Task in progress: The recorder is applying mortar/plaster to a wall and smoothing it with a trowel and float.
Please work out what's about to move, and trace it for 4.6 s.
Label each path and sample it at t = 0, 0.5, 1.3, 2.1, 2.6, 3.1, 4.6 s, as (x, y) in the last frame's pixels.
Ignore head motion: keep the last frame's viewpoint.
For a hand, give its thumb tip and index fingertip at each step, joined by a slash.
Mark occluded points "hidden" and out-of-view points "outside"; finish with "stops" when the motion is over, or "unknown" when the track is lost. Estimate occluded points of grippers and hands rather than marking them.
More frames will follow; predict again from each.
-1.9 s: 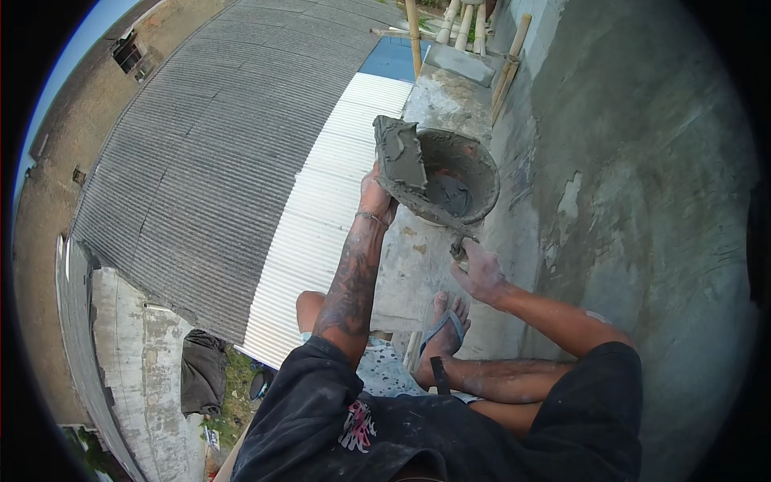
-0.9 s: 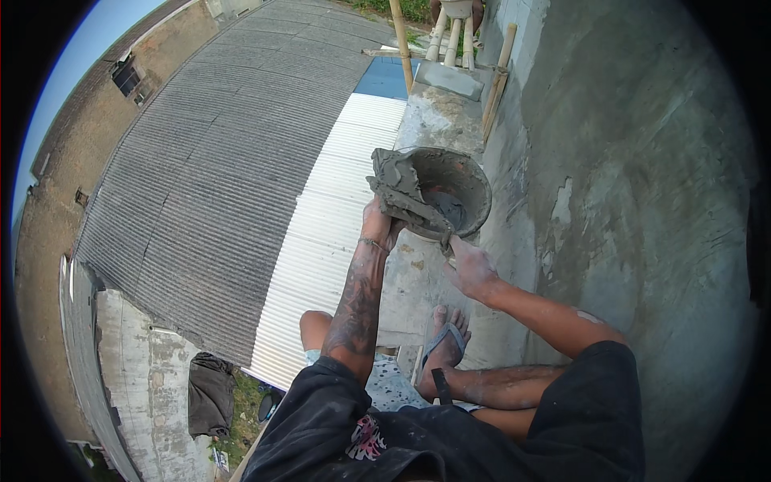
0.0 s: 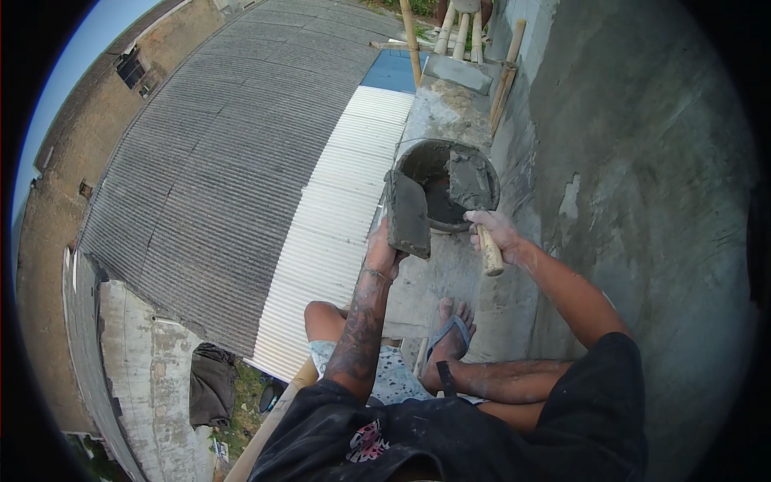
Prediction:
wooden-handled steel trowel: (475, 202) (488, 202) (475, 215) (476, 212) (481, 175) (470, 170) (498, 183)
rectangular plastering float: (408, 213) (440, 222) (426, 196) (439, 209) (417, 194) (404, 194) (395, 271)
left hand: (386, 213)/(402, 213) (421, 211)/(428, 216) (415, 180)/(413, 191) (429, 194)/(427, 204) (399, 187)/(411, 187) (391, 184)/(391, 199) (390, 271)/(373, 263)
right hand: (472, 218)/(473, 221) (497, 197)/(488, 213) (493, 222)/(496, 238) (490, 221)/(492, 236) (485, 220)/(497, 219) (481, 216)/(490, 205) (502, 206)/(509, 201)

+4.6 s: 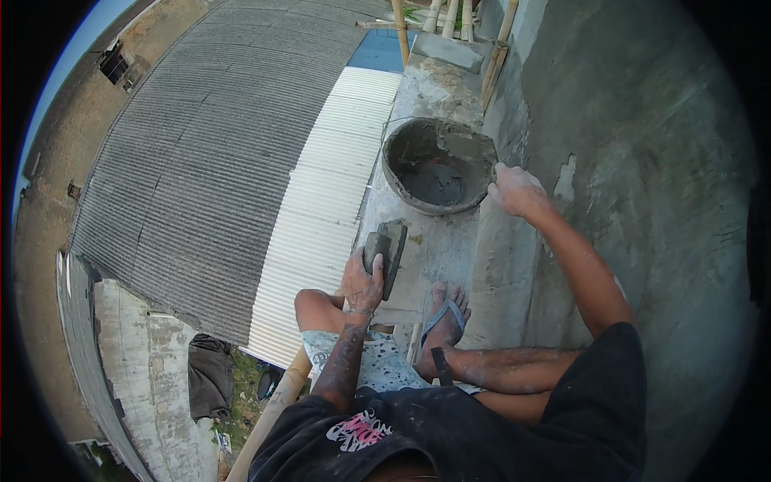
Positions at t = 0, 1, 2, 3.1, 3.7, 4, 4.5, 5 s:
mortar bucket with wire handle: (438, 166) (446, 174) (447, 194) (463, 199) (475, 208) (468, 208) (465, 208) (458, 207)
wooden-handled steel trowel: (492, 163) (470, 179) (472, 197) (437, 200) (440, 207) (435, 224) (452, 204) (457, 233)
rectangular plastering float: (385, 255) (394, 276) stops
left hand: (380, 256)/(363, 248) (400, 187)/(395, 172) (404, 216)/(395, 194) (408, 228)/(402, 194) (411, 231)/(410, 197) (404, 228)/(401, 195) (413, 229)/(410, 194) (407, 217)/(406, 183)
right hand: (496, 188)/(503, 182) (490, 205)/(492, 199) (492, 228)/(495, 224) (457, 260)/(459, 215) (452, 252)/(460, 224) (464, 264)/(463, 226) (458, 241)/(459, 217) (485, 256)/(479, 234)

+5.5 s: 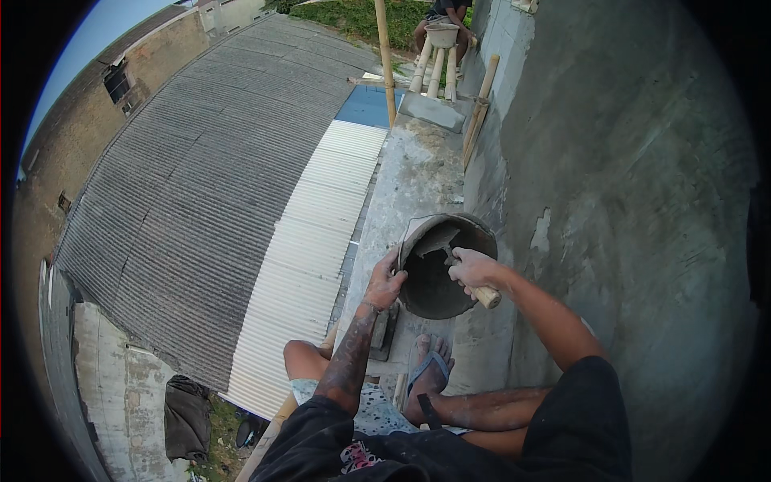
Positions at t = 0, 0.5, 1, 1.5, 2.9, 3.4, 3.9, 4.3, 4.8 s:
mortar bucket with wire handle: (447, 265) (431, 257) (445, 266) (442, 264) (410, 239) (414, 228) stops
wooden-handled steel trowel: (448, 249) (452, 281) (460, 260) (462, 273) (449, 251) (476, 240) (489, 242) (531, 264) (526, 289)
left hand: (404, 276)/(406, 245) (391, 269)/(385, 237) (405, 276)/(402, 246) (401, 278)/(397, 250) (374, 248)/(370, 228) (373, 245)/(369, 233) (346, 310)/(339, 308) (345, 320)/(339, 317) (345, 320)/(339, 317)
right hand: (454, 275)/(452, 258) (462, 303)/(466, 301) (458, 276)/(461, 288) (460, 287)/(466, 298) (449, 282)/(447, 275) (474, 265)/(481, 270) (483, 262)/(481, 269) (522, 272)/(520, 277) (514, 297)/(510, 302)

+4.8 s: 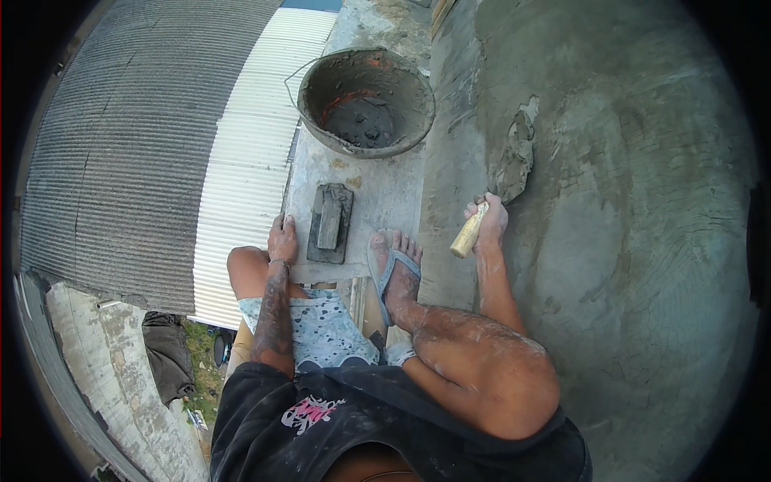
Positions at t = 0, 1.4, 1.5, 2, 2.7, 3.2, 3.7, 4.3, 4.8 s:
wooden-handled steel trowel: (506, 183) (490, 145) (505, 142) (491, 202) (515, 143) (498, 134) (519, 143) (494, 161) (510, 179)
right hand: (490, 190)/(485, 195) (485, 148)/(481, 153) (497, 145)/(493, 150) (478, 199)/(473, 205) (507, 148)/(500, 151) (487, 135)/(484, 139) (511, 148)/(504, 151) (490, 166)/(485, 172) (498, 184)/(491, 190)

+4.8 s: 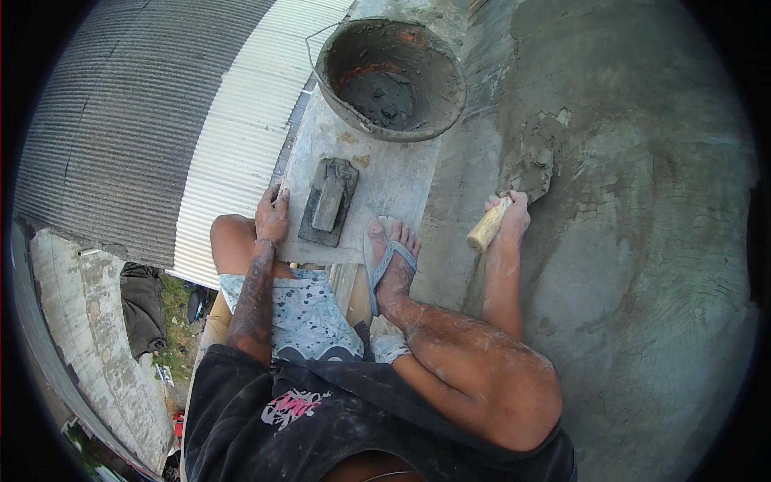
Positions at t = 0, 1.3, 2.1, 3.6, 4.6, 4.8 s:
wooden-handled steel trowel: (524, 187) (454, 188) (399, 196) (388, 112) stops
rectangular plastering float: (329, 201) (329, 190) (333, 186) (486, 167) (523, 132) (528, 133)
left hand: (286, 191)/(279, 185) (329, 193)/(310, 189) (301, 183)/(325, 172) (482, 150)/(468, 138) (526, 118)/(515, 105) (541, 116)/(528, 105)
right hand: (514, 190)/(505, 195) (427, 218)/(425, 224) (398, 227)/(396, 210) (563, 281)/(572, 261) (547, 280)/(554, 258) (545, 278)/(552, 258)

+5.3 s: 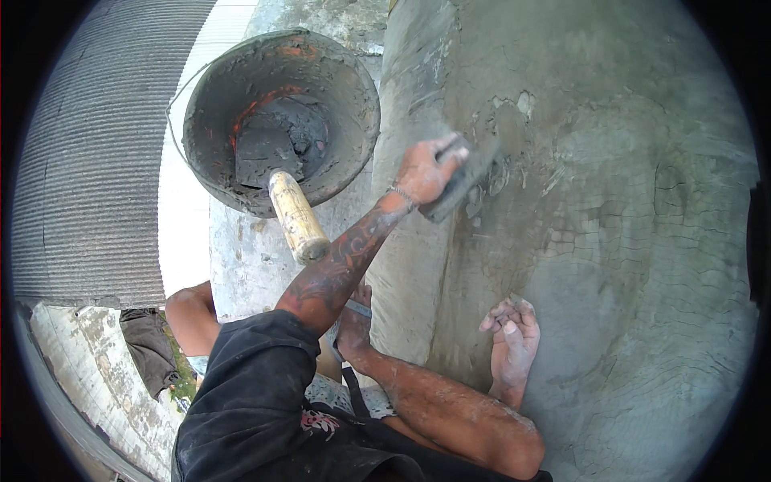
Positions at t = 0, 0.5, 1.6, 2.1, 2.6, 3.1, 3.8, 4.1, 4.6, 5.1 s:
rectangular plastering float: (460, 177) (466, 180) (479, 129) (447, 139) (435, 192) (477, 151) (485, 212) (507, 154) (505, 158) (485, 181)
left hand: (467, 155)/(457, 136) (468, 163)/(457, 145) (484, 107)/(467, 94) (458, 126)/(445, 113) (450, 163)/(441, 148) (477, 135)/(462, 121) (490, 177)/(481, 156) (506, 144)/(493, 118) (506, 140)/(495, 118) (477, 172)/(462, 151)
right hand: (512, 326)/(516, 295) (509, 325)/(514, 293) (499, 327)/(502, 301) (499, 325)/(501, 299) (493, 325)/(499, 298) (490, 325)/(495, 300) (494, 321)/(493, 298) (492, 324)/(492, 302) stops

